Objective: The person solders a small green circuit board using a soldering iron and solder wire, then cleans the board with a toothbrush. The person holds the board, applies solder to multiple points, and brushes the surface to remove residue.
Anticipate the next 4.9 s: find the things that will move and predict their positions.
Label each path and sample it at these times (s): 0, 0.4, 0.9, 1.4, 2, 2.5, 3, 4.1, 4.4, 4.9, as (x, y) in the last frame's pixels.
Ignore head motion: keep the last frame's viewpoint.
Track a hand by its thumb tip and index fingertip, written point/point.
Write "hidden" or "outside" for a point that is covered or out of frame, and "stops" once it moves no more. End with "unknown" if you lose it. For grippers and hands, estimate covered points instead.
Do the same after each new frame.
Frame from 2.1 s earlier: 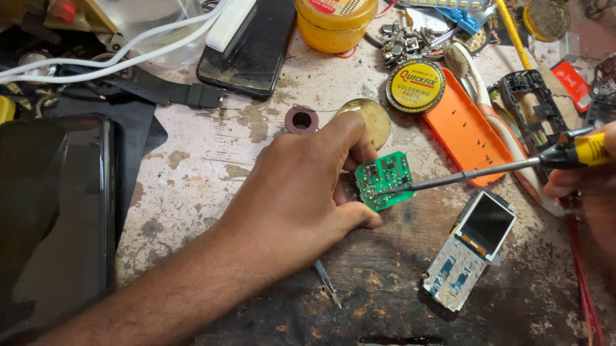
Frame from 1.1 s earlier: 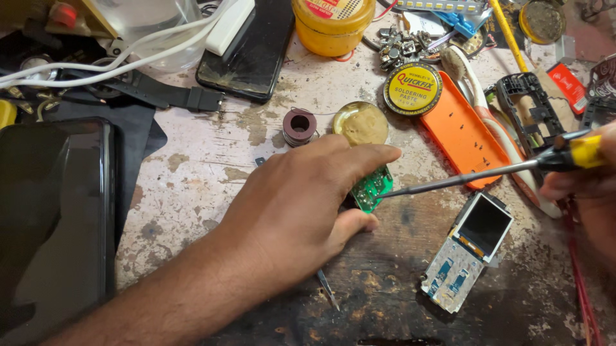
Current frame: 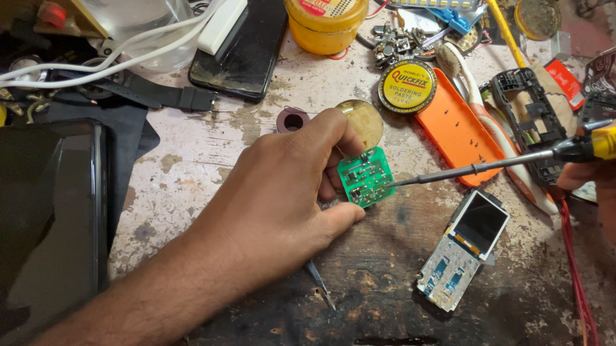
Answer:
small green circuit board: (367, 177) (359, 179) (349, 179) (343, 172) (342, 169) (341, 169) (346, 171) (348, 164) (346, 163) (342, 164)
yellow-handled soldering iron: (552, 154) (542, 157) (530, 157) (527, 154) (534, 151) (527, 151) (530, 155) (525, 157) (518, 154) (519, 152)
left hand: (362, 214)/(350, 158) (349, 214)/(338, 161) (348, 211)/(337, 159) (340, 205)/(329, 157) (338, 202)/(327, 155) (339, 202)/(328, 153) (340, 202)/(329, 159) (342, 192)/(333, 150) (342, 192)/(331, 150) (340, 193)/(328, 152)
right hand: (580, 137)/(566, 137) (563, 141)/(555, 140) (547, 145)/(543, 141) (539, 146)/(538, 141) (536, 150)/(540, 141) (531, 154)/(537, 143) (528, 159)/(537, 146) (517, 162)/(532, 147) (511, 162)/(528, 146) (506, 164)/(525, 146)

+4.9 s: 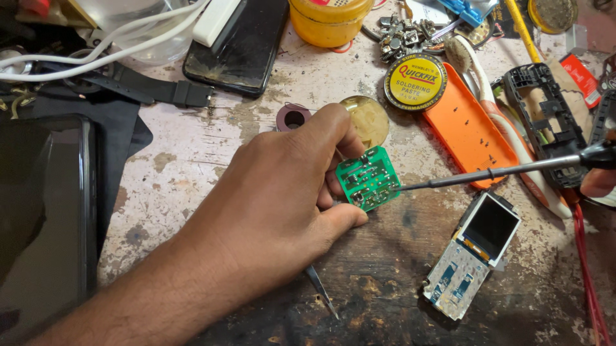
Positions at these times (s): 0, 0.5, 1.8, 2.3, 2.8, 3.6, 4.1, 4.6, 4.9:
small green circuit board: (369, 179) (368, 181) (403, 194) (383, 205) (370, 197) (371, 197) (371, 197) (372, 195) (381, 203)
yellow-handled soldering iron: (579, 160) (572, 163) outside (493, 340) (452, 310) (448, 320) (445, 322) (452, 322) (462, 323)
left hand: (364, 218)/(349, 161) (362, 220)/(347, 161) (385, 237)/(397, 168) (379, 240)/(387, 155) (367, 236)/(367, 146) (366, 236)/(371, 146) (368, 236)/(372, 146) (368, 238)/(373, 148) (372, 244)/(389, 156)
right hand: (563, 174)/(586, 152) (561, 181)/(589, 156) outside outside outside outside outside outside outside

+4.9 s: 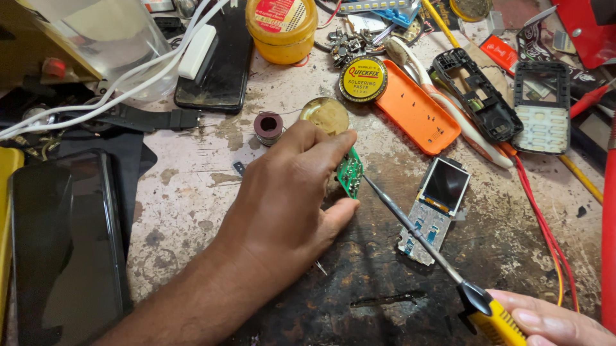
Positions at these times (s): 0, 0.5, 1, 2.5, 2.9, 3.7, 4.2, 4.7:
yellow-handled soldering iron: (461, 284) (454, 288) (451, 292) (449, 295) (446, 297) (440, 300) (435, 299) (441, 299)
right hand: (534, 339)/(519, 319) (515, 319)/(491, 308) (513, 322)/(488, 310) (511, 325)/(482, 312) (512, 331)/(489, 316) (493, 334)/(480, 315) (492, 336)/(482, 318) (502, 337)/(486, 319)

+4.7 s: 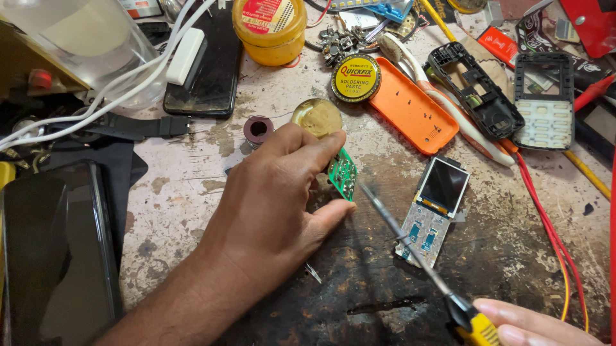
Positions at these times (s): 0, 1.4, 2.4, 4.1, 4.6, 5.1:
small green circuit board: (343, 174) (342, 177) (355, 185) stops
yellow-handled soldering iron: (449, 296) (474, 295) (479, 297) (463, 305) stops
left hand: (346, 211)/(340, 134) (356, 210)/(338, 148) (367, 224)/(359, 162) (366, 222)/(357, 163) stops
right hand: (513, 333)/(496, 315) (531, 317)/(490, 305) (532, 313)/(493, 302) (536, 305)/(505, 291) unknown

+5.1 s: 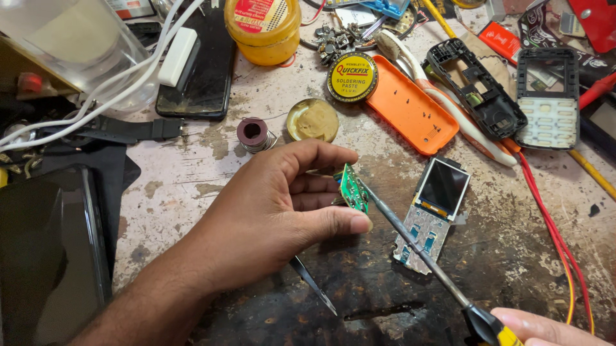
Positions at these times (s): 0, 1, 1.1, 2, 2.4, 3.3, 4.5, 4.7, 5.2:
small green circuit board: (353, 189) (355, 191) (355, 191) (354, 191) (354, 192) (350, 182) (351, 183) (349, 179) (342, 177)
yellow-handled soldering iron: (467, 307) (465, 306) (463, 306) (467, 306) (466, 306) (493, 300) (514, 295) (516, 294) (519, 296)
left hand: (361, 224)/(355, 164) (365, 228)/(360, 167) (366, 227)/(361, 165) (362, 225)/(359, 167) (360, 229)/(358, 168) (358, 211)/(358, 152) (358, 217)/(345, 163) (353, 206)/(348, 159) (332, 171)/(356, 157)
right hand: (541, 303)/(513, 287) (544, 300)/(522, 283) (545, 299)/(522, 282) (546, 297)/(529, 280) (547, 297)/(533, 280) (548, 292)/(536, 276) (547, 281)/(540, 267) (547, 281)/(543, 267) (548, 279)/(545, 265)

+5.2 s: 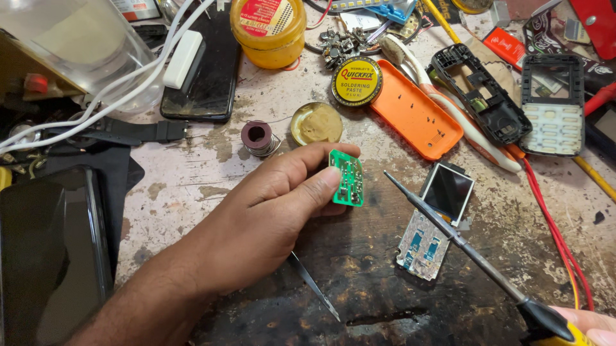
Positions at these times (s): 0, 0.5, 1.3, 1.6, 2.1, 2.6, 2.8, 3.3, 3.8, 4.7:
small green circuit board: (346, 179) (237, 79) (262, 113) (212, 98) (231, 130) (241, 145) (237, 134) (227, 98) (236, 95) (317, 142)
yellow-handled soldering iron: (523, 301) (524, 290) (582, 259) (572, 290) (593, 247) (503, 235) (449, 215) (434, 209) (432, 207) hidden
left hand: (337, 173)/(360, 159) (201, 73)/(248, 54) (260, 113)/(273, 102) (171, 77)/(235, 70) (276, 149)/(243, 109) (294, 149)/(271, 138) (208, 50)/(268, 122) (172, 44)/(249, 77) (198, 52)/(245, 66) (326, 157)/(334, 107)
right hand: (552, 283)/(549, 269) (544, 275)/(543, 262) (560, 278)/(562, 265) (560, 285)/(563, 273) (570, 266)/(575, 255) (571, 272)/(579, 261) (555, 261)/(564, 251) (538, 254)/(544, 243) (532, 251)/(541, 239) unknown

